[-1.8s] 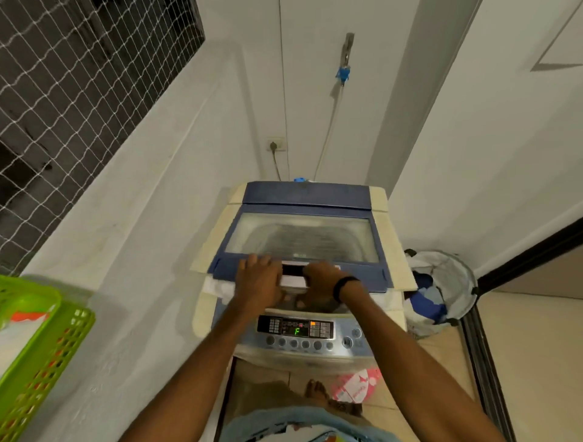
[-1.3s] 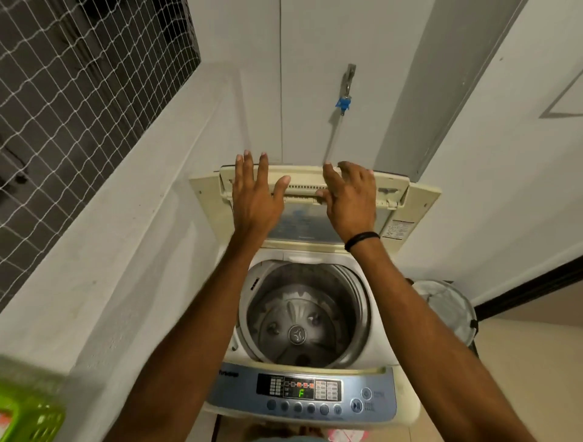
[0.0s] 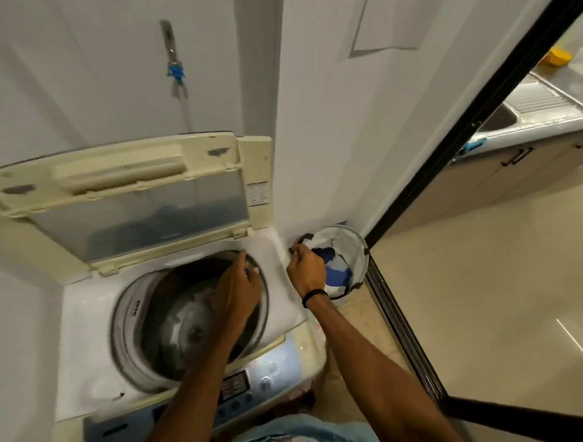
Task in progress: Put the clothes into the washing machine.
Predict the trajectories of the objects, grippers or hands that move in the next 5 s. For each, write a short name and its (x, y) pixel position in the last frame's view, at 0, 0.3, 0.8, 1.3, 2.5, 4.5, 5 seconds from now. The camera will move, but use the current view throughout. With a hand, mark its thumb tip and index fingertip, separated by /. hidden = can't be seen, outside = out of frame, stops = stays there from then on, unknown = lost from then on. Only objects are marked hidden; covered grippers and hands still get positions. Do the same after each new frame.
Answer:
black garment: (323, 255) (323, 255) (323, 255) (317, 255) (373, 205) (215, 268) (149, 255)
left hand: (258, 269)/(248, 251) (329, 259)/(321, 253) (327, 271)/(319, 270) (320, 281)/(311, 277) (385, 172)/(398, 167) (163, 271)/(131, 264) (1, 240)/outside
right hand: (299, 258)/(296, 255) (344, 269)/(350, 269) (333, 273)/(337, 274) (318, 263)/(320, 265) (371, 229)/(372, 217) (234, 220)/(217, 214) (223, 302)/(216, 289)

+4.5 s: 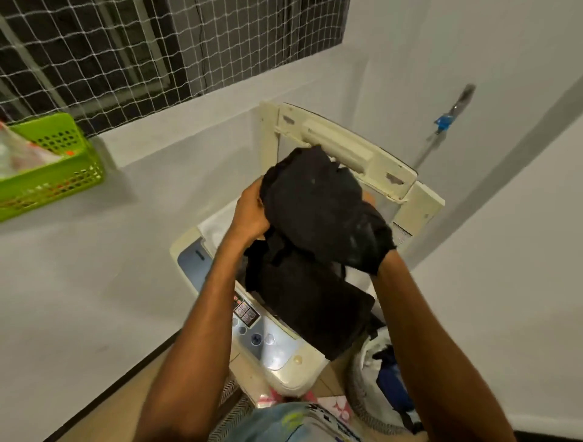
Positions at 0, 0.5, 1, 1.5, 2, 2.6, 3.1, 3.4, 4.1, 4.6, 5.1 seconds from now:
black garment: (314, 242) (296, 197) (295, 215) (284, 291) stops
blue, navy and gray shirt: (394, 383) (394, 383) (394, 383) (394, 383) (394, 383) (401, 373) (407, 374) (434, 372) (413, 269) (352, 188) (308, 204)
left hand: (287, 197)/(282, 180) (257, 112)/(267, 81) (274, 172)/(286, 157) (294, 262)/(287, 249) (409, 362)/(410, 358) (395, 376)/(393, 374) (396, 389)/(393, 384) (449, 372)/(434, 356) (415, 238)/(429, 245) (364, 220)/(339, 205) (270, 188)/(278, 184)
right hand: (347, 212)/(343, 199) (294, 257)/(300, 251) (315, 256)/(316, 253) (342, 282)/(339, 278) (422, 376)/(421, 371) (407, 387)/(408, 391) (424, 383)/(424, 387) (496, 354)/(497, 361) (532, 248)/(514, 265) (481, 57)/(477, 82) (410, 105)/(415, 124)

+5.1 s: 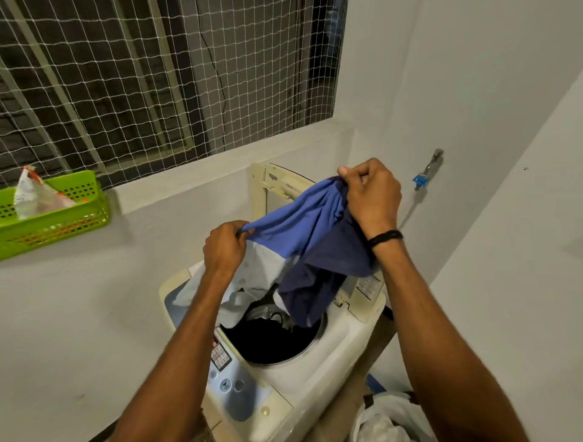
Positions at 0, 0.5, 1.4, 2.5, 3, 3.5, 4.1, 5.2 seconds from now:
blue, navy and gray shirt: (291, 251) (275, 334) stops
white garment: (383, 428) (383, 428) (383, 428) outside (478, 371) (432, 305) (277, 281) (261, 328)
left hand: (242, 232)/(251, 229) (255, 272)/(246, 261) (389, 408)/(387, 406) outside/(409, 424) (505, 355)/(508, 353) (412, 345)/(413, 315) (270, 282)/(265, 263) (402, 434)/(398, 414)
right hand: (343, 166)/(351, 180) (304, 243)/(307, 248) (444, 433)/(440, 437) outside/(465, 439) (499, 391)/(513, 383) (486, 289)/(477, 295) (292, 273)/(305, 258) outside

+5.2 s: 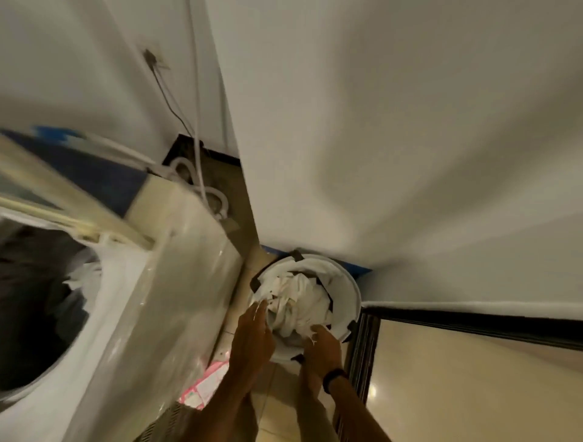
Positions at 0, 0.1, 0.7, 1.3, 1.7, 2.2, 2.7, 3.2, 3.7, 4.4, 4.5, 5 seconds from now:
white garment: (296, 303) (296, 303) (290, 295) (283, 295) (76, 236) outside (83, 291) stops
white garment: hidden hidden hidden hidden (288, 305) (288, 305) (288, 305) (288, 305) (293, 296) (305, 298) (318, 299) (250, 328)
left hand: (272, 323)/(266, 302) (279, 316)/(275, 297) (275, 322)/(273, 309) (254, 325)/(254, 301) outside outside outside (231, 329)/(235, 327) (283, 311)/(283, 307) (301, 328)/(282, 291) (303, 335)/(288, 313) (114, 360)/(33, 384)
right hand: (307, 336)/(311, 329) (306, 327)/(310, 325) (290, 298)/(291, 305) (304, 307)/(295, 301) outside outside (17, 322)/outside (290, 331)/(288, 333) (293, 301)/(312, 295) unknown

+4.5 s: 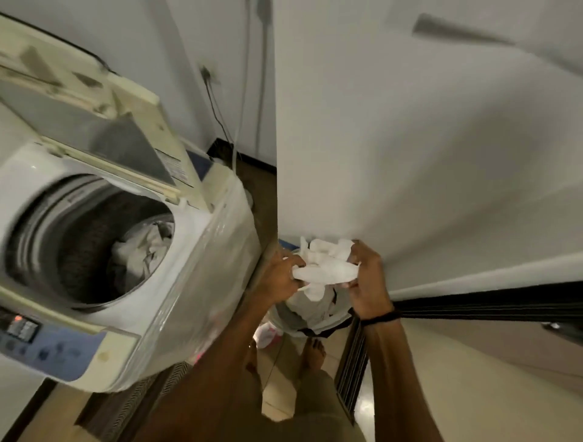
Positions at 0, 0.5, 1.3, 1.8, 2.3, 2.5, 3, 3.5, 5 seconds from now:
white garment: (324, 266) (281, 258) outside (78, 210) (142, 257) stops
white garment: hidden (304, 295) (304, 295) (304, 295) (304, 295) (304, 295) (304, 295) (307, 294) (285, 232)
left hand: (312, 283)/(302, 270) (227, 234)/(197, 235) unknown
right hand: (350, 247)/(346, 249) (359, 187)/(358, 186) unknown

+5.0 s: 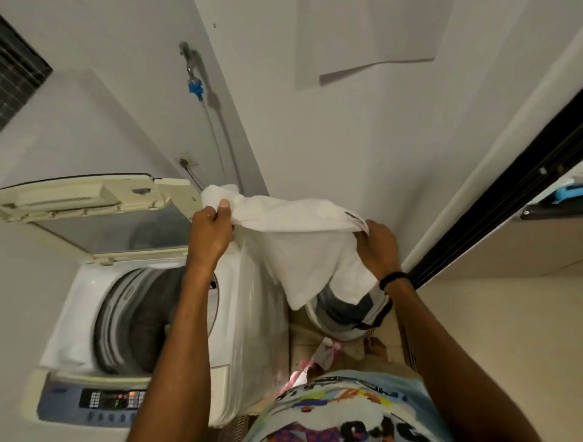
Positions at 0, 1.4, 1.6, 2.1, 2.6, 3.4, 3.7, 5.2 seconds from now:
white garment: (301, 239) (109, 268) (172, 304) (189, 321) stops
blue jeans: (344, 308) (344, 308) (344, 308) (344, 308) (344, 308) (341, 280) (339, 273) (387, 250)
left hand: (225, 196)/(233, 213) outside (67, 301)/(67, 315) (207, 297)/(203, 291) (327, 298)/(325, 295) (335, 301)/(331, 300) (338, 291)/(331, 284) (369, 281)/(346, 265)
right hand: (359, 231)/(358, 233) (42, 232)/(43, 244) (126, 283)/(133, 275) (268, 271)/(266, 274) (354, 294)/(352, 294) (351, 286)/(352, 289) (357, 250)/(357, 253) (411, 186)/(407, 188)

